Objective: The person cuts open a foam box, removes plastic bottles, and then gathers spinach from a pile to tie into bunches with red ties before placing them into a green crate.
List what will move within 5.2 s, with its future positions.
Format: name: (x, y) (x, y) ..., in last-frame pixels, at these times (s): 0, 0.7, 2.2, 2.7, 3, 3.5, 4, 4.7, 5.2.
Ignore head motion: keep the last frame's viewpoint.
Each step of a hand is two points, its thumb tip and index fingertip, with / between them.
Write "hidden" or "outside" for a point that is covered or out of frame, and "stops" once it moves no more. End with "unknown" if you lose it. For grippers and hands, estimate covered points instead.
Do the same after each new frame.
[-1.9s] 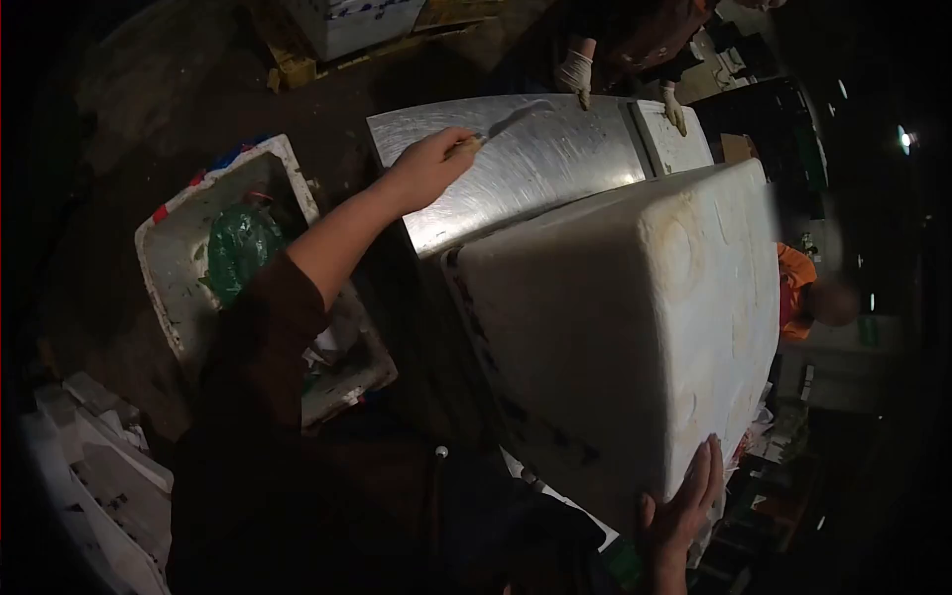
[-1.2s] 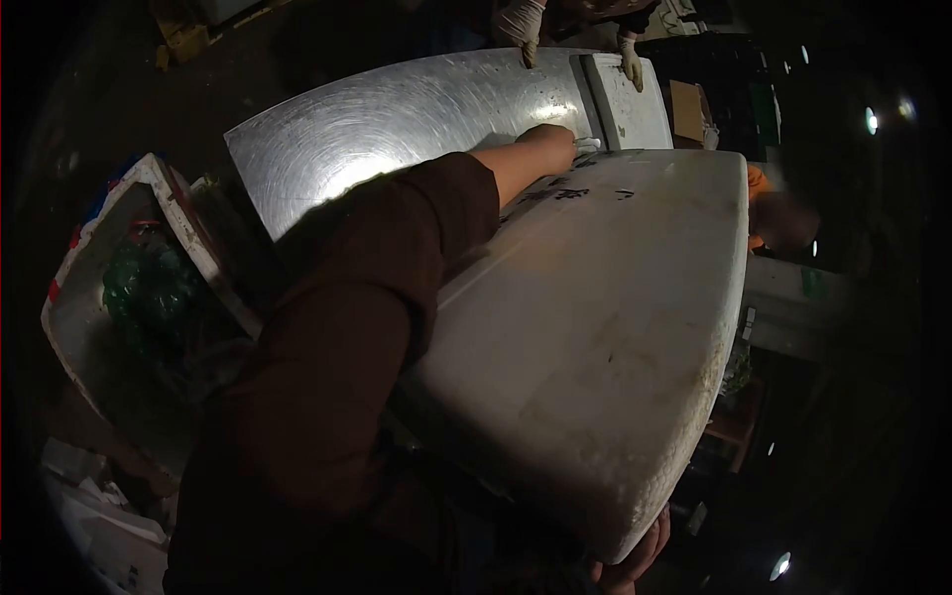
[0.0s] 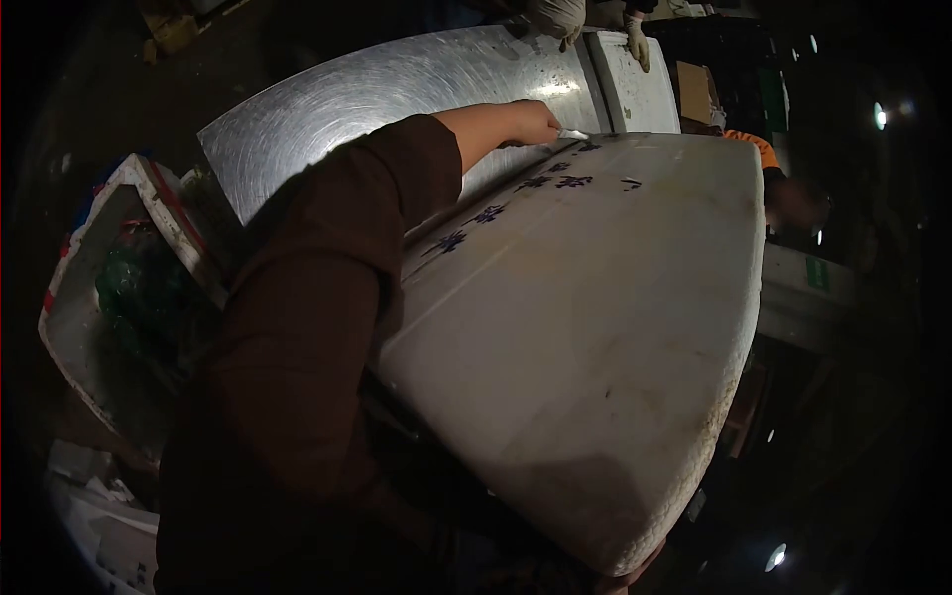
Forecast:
knife with wooden handle: (571, 134) (533, 156) (326, 310) (306, 353) (311, 384) (341, 438) (272, 560) hidden hidden
white foam box with blue characters: (595, 320) hidden (556, 386) (552, 404) (547, 422) (533, 469) (550, 538) (579, 538) (586, 527)
left hand: (554, 137)/(555, 133) (529, 155)/(521, 162) (304, 331)/(319, 297) (294, 376)/(305, 339) (309, 411)/(312, 376) (343, 470)/(331, 438) (321, 557)/(315, 543) (489, 458)/(492, 416) (538, 404)/(539, 354)

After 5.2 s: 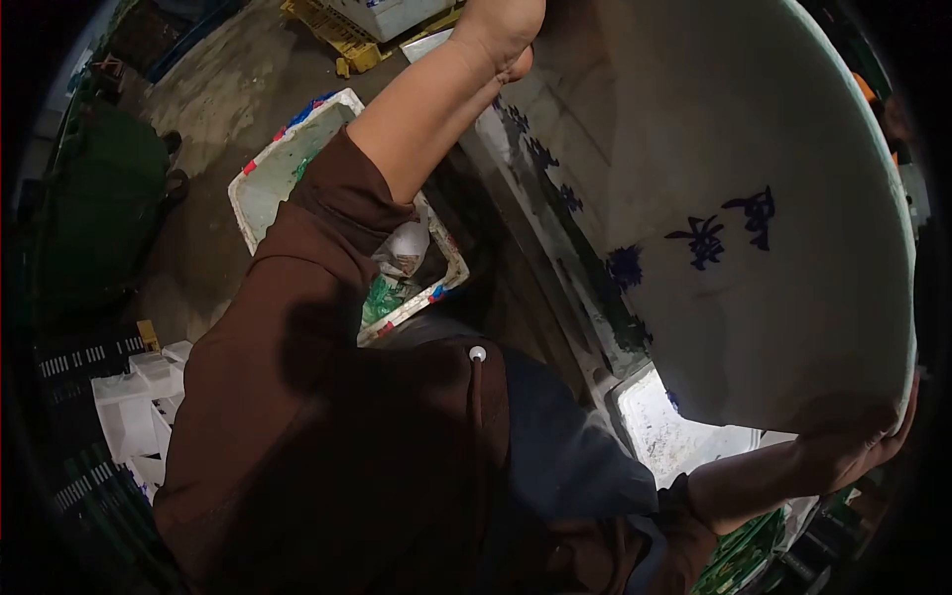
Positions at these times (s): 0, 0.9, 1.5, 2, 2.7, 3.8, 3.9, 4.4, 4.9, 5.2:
knife with wooden handle: hidden hidden hidden hidden (449, 70) (796, 414) (794, 414) (809, 360) hidden hidden
white foam box with blue characters: (721, 208) (698, 235) (693, 227) (714, 257) (694, 235) (814, 258) (817, 263) (805, 262) (783, 244) (783, 228)
left hand: outside (574, 37)/(578, 23) (586, 51)/(590, 34) (588, 95)/(594, 73) (477, 104)/(479, 90) (765, 397)/(804, 388) (763, 399)/(807, 391) (758, 375)/(797, 378) (770, 349)/(804, 364) (802, 330)/(827, 340)
right hand: (899, 417)/(906, 371) (793, 394)/(837, 411) (648, 341)/(691, 392) (666, 363)/(721, 405) (672, 350)/(725, 404) (776, 413)/(778, 391) (782, 413)/(783, 394) (811, 358)/(806, 347) (777, 322)/(771, 311) (736, 304)/(755, 300)

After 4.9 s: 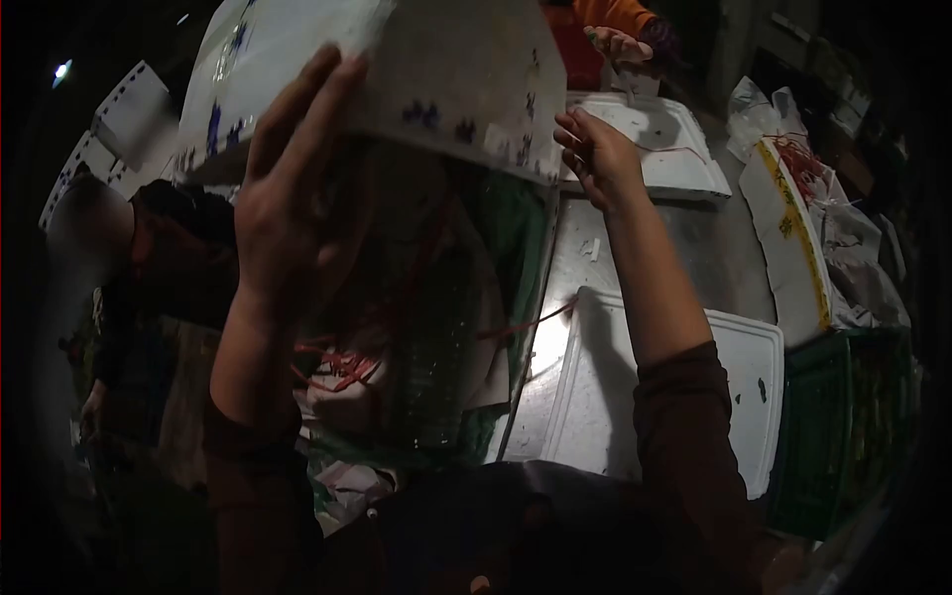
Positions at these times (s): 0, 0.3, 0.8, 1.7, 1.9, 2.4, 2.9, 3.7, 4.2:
white foam box with blue characters: (379, 89) (429, 72) (460, 82) (450, 160) (443, 173) (412, 189) (377, 189) stops
ribbed green plastic bottle: (439, 353) (439, 353) (439, 353) (439, 353) (439, 353) (422, 400) (402, 407) (312, 481) (292, 496)
ribbed green plastic bottle: (343, 348) (343, 348) (343, 348) hidden hidden hidden hidden hidden (299, 446)
tangle of red plastic ties: (336, 367) (336, 367) (336, 367) hidden hidden hidden hidden hidden (317, 434)
left hand: (348, 158)/(362, 68) (377, 73)/(410, 6) (315, 153)/(342, 91) (275, 399)/(288, 402) (291, 378)/(293, 368) (278, 370)/(277, 366) (309, 329)/(305, 312) (271, 374)/(281, 354) (246, 467)/(267, 454)
right hand: (582, 109)/(568, 116) (507, 176)/(515, 141) (473, 136)/(512, 70) (443, 331)/(475, 309) (421, 329)/(448, 312) (395, 336)/(432, 296) (386, 335)/(407, 324) (315, 410)/(297, 416) (292, 437)/(285, 436)

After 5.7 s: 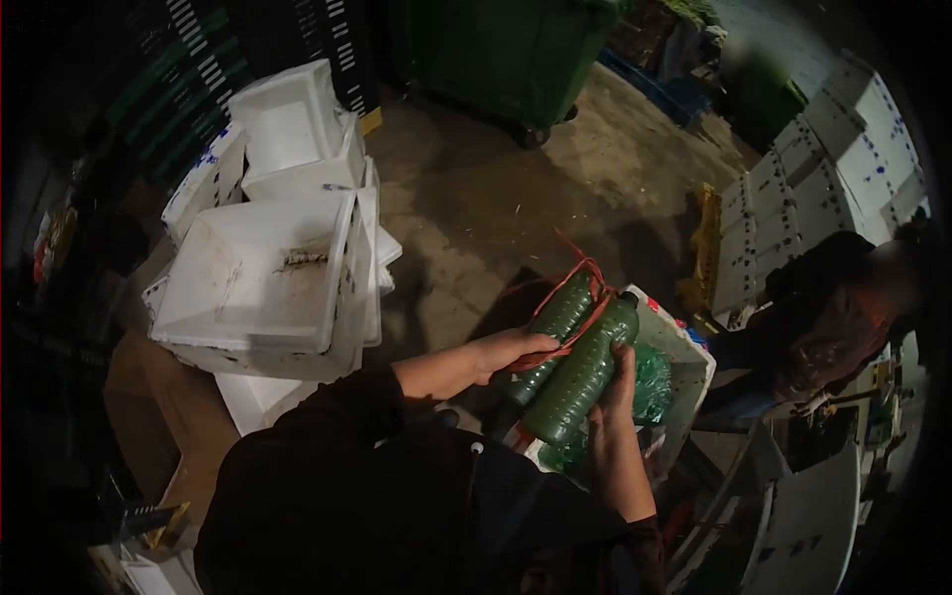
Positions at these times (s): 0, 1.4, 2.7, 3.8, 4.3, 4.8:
white foam box with blue characters: (788, 528) (788, 528) (633, 549) (276, 564) (326, 583) (274, 594)
ribbed green plastic bottle: (583, 372) outside hidden hidden hidden hidden
tangle of red plastic ties: (580, 309) (568, 9) hidden hidden hidden hidden
left hand: (557, 342)/(570, 347) outside (694, 340)/(680, 377) (538, 531)/(525, 529) (512, 551)/(502, 544) (544, 552)/(535, 547)
right hand: (618, 343)/(594, 332) outside/(604, 1) outside (265, 571)/(249, 572) (323, 566)/(319, 573) (261, 584)/(238, 589)

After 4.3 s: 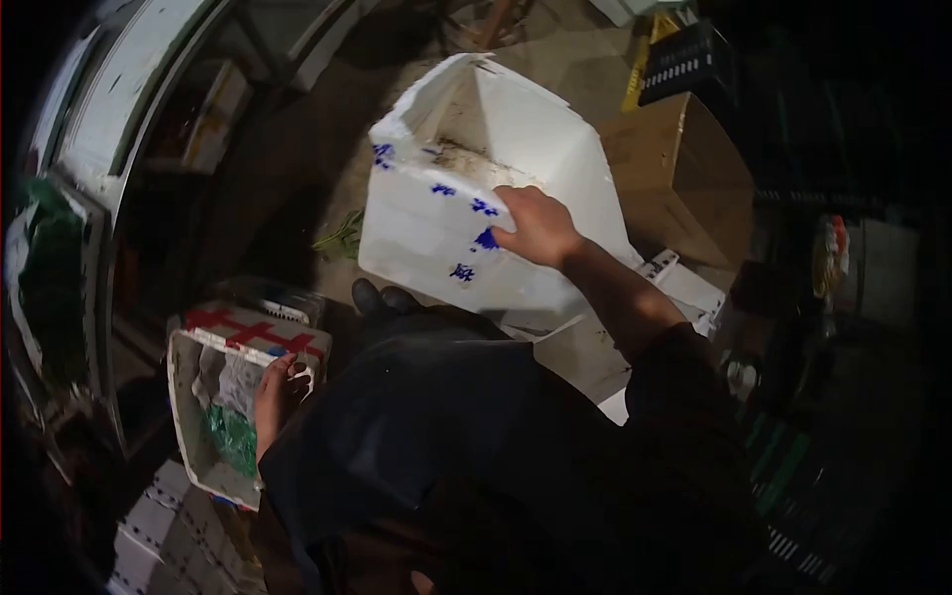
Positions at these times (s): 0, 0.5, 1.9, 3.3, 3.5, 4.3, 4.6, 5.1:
white foam box with blue characters: (491, 193) (613, 183) hidden hidden hidden hidden hidden hidden
small bunch of spinach: (341, 237) (341, 237) (341, 237) (342, 242) (284, 262) (266, 261) (230, 260) (124, 232)
left hand: (281, 362)/(295, 355) (245, 312)/(257, 309) (272, 326)/(262, 345) (295, 364)/(285, 384) (292, 364)/(280, 383) (275, 358)/(267, 368) (216, 307)/(207, 344) (106, 284)/(108, 275)
right hand: (500, 231)/(504, 205) (605, 230)/(644, 201) (340, 113)/(336, 110) (314, 256)/(310, 255) (259, 271)/(248, 268) (264, 263)/(261, 262) (220, 259)/(214, 263) (119, 212)/(111, 223)

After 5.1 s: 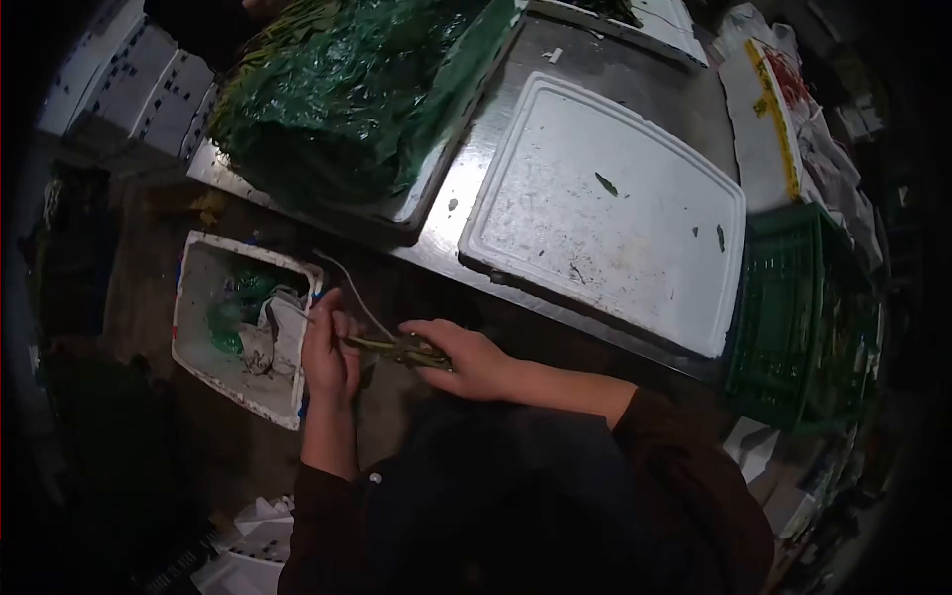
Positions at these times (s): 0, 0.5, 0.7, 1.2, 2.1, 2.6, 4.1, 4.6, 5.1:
small bunch of spinach: (399, 350) (692, 305) (721, 249) (775, 148) (624, 179) (614, 176) (597, 178) (625, 174) (585, 160)
crumpled newspaper sheet: (836, 149) (836, 149) (836, 149) (836, 149) (847, 169) (875, 182) hidden hidden hidden
single red plastic tie: hidden hidden hidden hidden hidden hidden hidden (850, 183) (880, 127)
left hand: (319, 310)/(338, 291) (324, 173)/(361, 125) (710, 208)/(739, 163) (678, 176)/(676, 187) (602, 219)/(615, 234) (603, 216)/(614, 231) (595, 218)/(604, 233) (633, 232)/(627, 239) (599, 214)/(586, 219)
right hand: (423, 372)/(408, 344) (701, 272)/(704, 240) (690, 257)/(704, 206) (758, 163)/(772, 144) (828, 186)/(846, 157) (894, 211)/(894, 213) (808, 191)/(814, 194) (848, 180)/(844, 191) unknown

